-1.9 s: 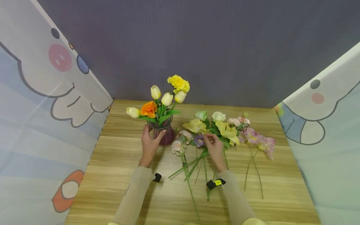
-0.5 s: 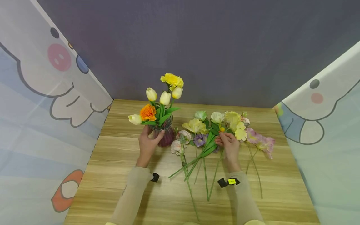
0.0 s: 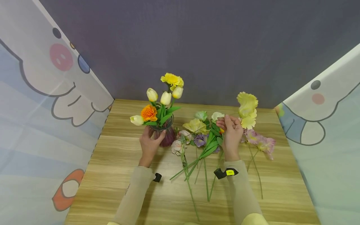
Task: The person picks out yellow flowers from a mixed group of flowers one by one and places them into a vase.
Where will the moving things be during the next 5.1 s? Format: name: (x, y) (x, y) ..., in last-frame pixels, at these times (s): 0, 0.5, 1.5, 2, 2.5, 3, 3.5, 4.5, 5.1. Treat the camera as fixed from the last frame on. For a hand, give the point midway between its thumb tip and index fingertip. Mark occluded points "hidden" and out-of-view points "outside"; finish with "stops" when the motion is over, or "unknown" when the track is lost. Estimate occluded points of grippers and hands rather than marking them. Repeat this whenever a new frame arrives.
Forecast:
pale yellow ruffled flower: (246, 111) (239, 96) (187, 98) (184, 101) (182, 105) (179, 109) stops
pale yellow ruffled flower: (195, 126) (195, 126) (195, 126) (195, 126) (195, 126) (195, 126) (197, 126) (203, 120) (227, 106)
right hand: (227, 116) (218, 100) (173, 109) unknown

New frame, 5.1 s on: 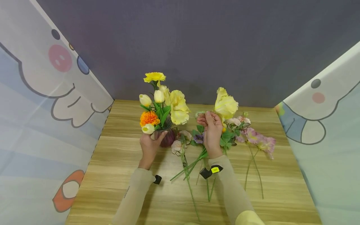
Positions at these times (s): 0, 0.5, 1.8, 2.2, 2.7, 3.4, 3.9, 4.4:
pale yellow ruffled flower: (225, 105) (207, 102) (180, 112) (180, 112) (178, 109) stops
cream rose: (218, 118) (218, 118) (218, 118) (218, 118) (218, 118) (220, 118) (218, 117) (232, 101)
right hand: (207, 113) (191, 109) (175, 118) (178, 124) (195, 135) (224, 136) (224, 135) (232, 122)

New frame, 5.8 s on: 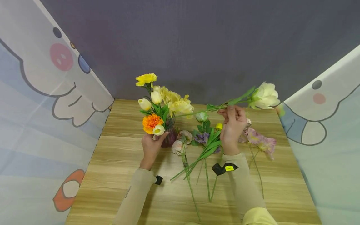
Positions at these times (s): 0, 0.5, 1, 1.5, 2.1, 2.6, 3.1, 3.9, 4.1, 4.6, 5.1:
cream rose: (264, 96) (238, 95) (212, 96) (184, 105) (188, 104) (184, 99) stops
right hand: (233, 105) (206, 107) (189, 111) (175, 118) (173, 120) (175, 122) (194, 133) (217, 145) (215, 145) (210, 144) (212, 140)

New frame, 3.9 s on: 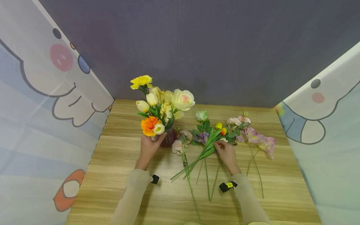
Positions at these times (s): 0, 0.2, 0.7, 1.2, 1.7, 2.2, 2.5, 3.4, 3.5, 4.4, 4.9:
bright yellow tulip: (219, 126) (219, 126) (218, 126) (218, 121) (226, 103) (242, 95) (253, 93) (243, 94) (238, 93) (182, 104) (182, 106)
right hand: (216, 145) (215, 145) (210, 144) (212, 139) (218, 126) (222, 117) (227, 112) (211, 109) (207, 109) (172, 117) (173, 119)

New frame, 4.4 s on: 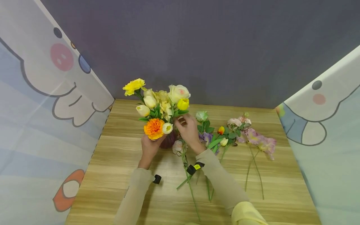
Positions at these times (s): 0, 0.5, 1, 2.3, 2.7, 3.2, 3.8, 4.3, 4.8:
bright yellow tulip: (183, 104) (183, 106) (178, 109) stops
orange-yellow tulip: (221, 131) (221, 131) (221, 131) (220, 130) (223, 126) (244, 105) (273, 109) (258, 106) (234, 96)
right hand: (172, 117) (174, 119) (188, 125) (213, 149) (215, 145) (226, 126) (240, 115) (221, 113) (203, 110)

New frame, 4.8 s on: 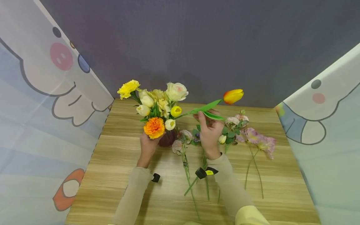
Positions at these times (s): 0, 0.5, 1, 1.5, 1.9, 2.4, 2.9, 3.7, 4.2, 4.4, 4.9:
orange-yellow tulip: (233, 96) (218, 95) (193, 106) (180, 106) stops
cream tulip: (222, 139) (222, 139) (222, 139) (222, 139) (222, 139) (222, 139) (222, 139) (222, 139) (222, 139) (222, 140) (244, 124)
right hand: (202, 110) (195, 112) (179, 118) (171, 119) (176, 123) (188, 131) (199, 139) (217, 149) (219, 149) (220, 149) (236, 130)

